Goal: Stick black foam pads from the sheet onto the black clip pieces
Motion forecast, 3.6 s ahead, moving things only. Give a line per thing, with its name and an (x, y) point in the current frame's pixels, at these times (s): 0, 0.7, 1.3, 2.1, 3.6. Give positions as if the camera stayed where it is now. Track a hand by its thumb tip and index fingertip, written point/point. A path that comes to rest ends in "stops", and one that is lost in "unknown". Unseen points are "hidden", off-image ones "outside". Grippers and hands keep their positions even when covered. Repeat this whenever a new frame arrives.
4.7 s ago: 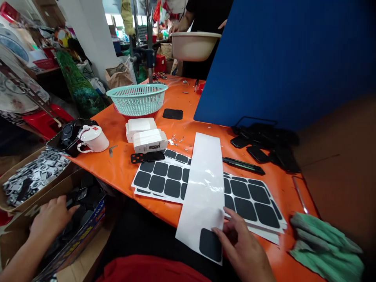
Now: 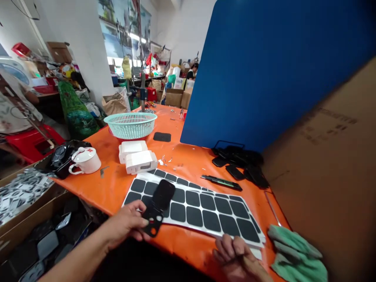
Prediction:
black hinged clip piece: (157, 207) (187, 242) stops
left hand: (149, 223)/(143, 215) (183, 252)/(178, 257) (184, 252)/(181, 258) (185, 253)/(180, 258) (182, 262)/(180, 258)
right hand: (245, 252)/(239, 255) (201, 259)/(207, 267) (196, 256)/(202, 266) stops

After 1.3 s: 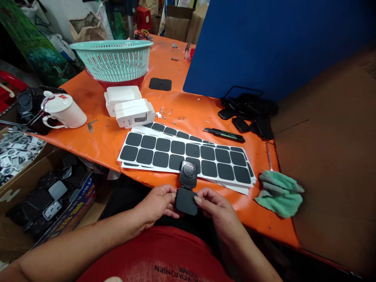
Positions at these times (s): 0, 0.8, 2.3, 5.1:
left hand: (183, 193)/(179, 196) (183, 194)/(178, 197) (180, 200)/(178, 197) (114, 174)/(115, 153)
right hand: (194, 196)/(199, 201) (196, 196)/(200, 201) (194, 197)/(200, 202) (237, 186)/(232, 175)

